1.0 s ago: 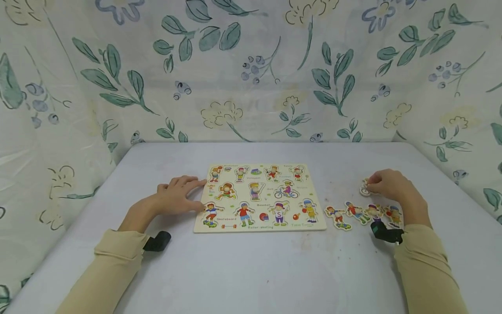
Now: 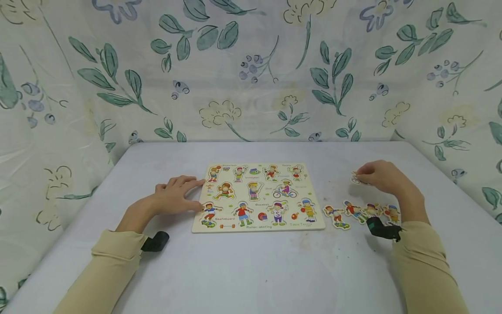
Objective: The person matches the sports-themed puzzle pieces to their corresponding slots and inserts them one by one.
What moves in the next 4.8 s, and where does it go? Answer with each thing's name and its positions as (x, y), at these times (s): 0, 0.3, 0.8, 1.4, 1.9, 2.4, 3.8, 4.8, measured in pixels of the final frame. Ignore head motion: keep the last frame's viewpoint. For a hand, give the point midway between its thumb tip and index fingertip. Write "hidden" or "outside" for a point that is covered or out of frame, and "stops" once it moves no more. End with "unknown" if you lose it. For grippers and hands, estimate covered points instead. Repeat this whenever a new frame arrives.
cyclist puzzle piece: (358, 178) (344, 175) (308, 178) (284, 189) stops
right hand: (342, 177) (328, 174) (293, 178) (270, 188) (269, 191) (269, 190) (279, 186) (312, 211)

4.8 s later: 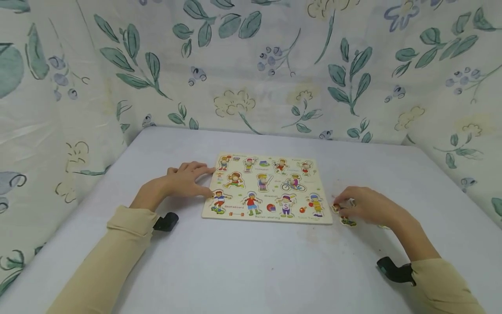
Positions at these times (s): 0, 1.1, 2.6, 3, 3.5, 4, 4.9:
skateboarder puzzle piece: (346, 213) (344, 213) (309, 186) (286, 180) (264, 181) (230, 195) (225, 202)
left hand: (203, 181) (201, 192) (207, 190) unknown
right hand: (321, 207) (324, 212) (291, 185) (268, 179) (246, 180) (216, 193) (212, 201)

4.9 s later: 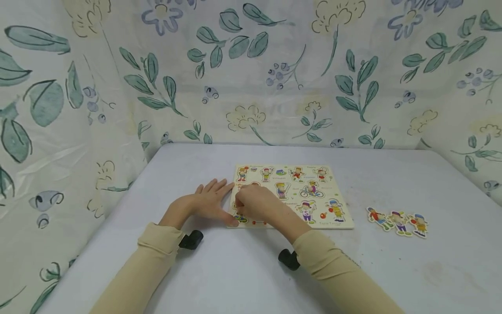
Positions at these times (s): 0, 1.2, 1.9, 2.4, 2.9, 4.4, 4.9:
right hand: (227, 210) (242, 206) (287, 204) (318, 200) (347, 204) (360, 218) (359, 214)

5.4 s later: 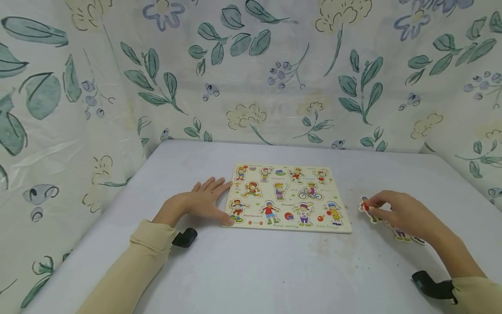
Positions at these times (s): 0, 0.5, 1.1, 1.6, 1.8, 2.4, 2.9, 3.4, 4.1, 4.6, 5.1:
red-shirted roller skater puzzle piece: (370, 209) (359, 208) (333, 203) (297, 200) (288, 199) (271, 209) stops
right hand: (351, 210) (342, 209) (317, 204) (283, 202) (273, 202) (257, 209) (256, 214) (256, 215) (257, 214) (258, 213) (263, 214)

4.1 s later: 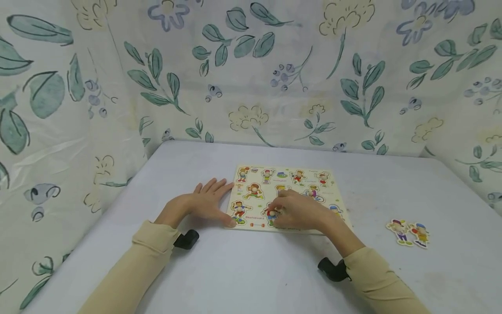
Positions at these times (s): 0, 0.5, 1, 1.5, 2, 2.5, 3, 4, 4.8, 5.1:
purple-capped child puzzle piece: (400, 232) (400, 232) (400, 232) (400, 232) (400, 232) (400, 232) (400, 232) (403, 230) (389, 221) (376, 217)
right hand: (259, 216) (260, 215) (265, 216) (289, 214) (330, 208) (372, 216) (381, 225) (380, 225) (369, 217) (356, 214)

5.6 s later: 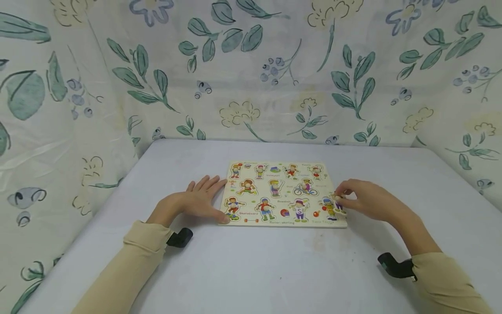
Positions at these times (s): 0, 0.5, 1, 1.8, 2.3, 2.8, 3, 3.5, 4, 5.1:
purple-capped child puzzle piece: (337, 203) (308, 204) (300, 210) stops
right hand: (322, 200) (292, 203) (284, 208) (284, 211) (285, 211) (285, 211) (286, 210) (296, 208) (328, 209) (392, 215)

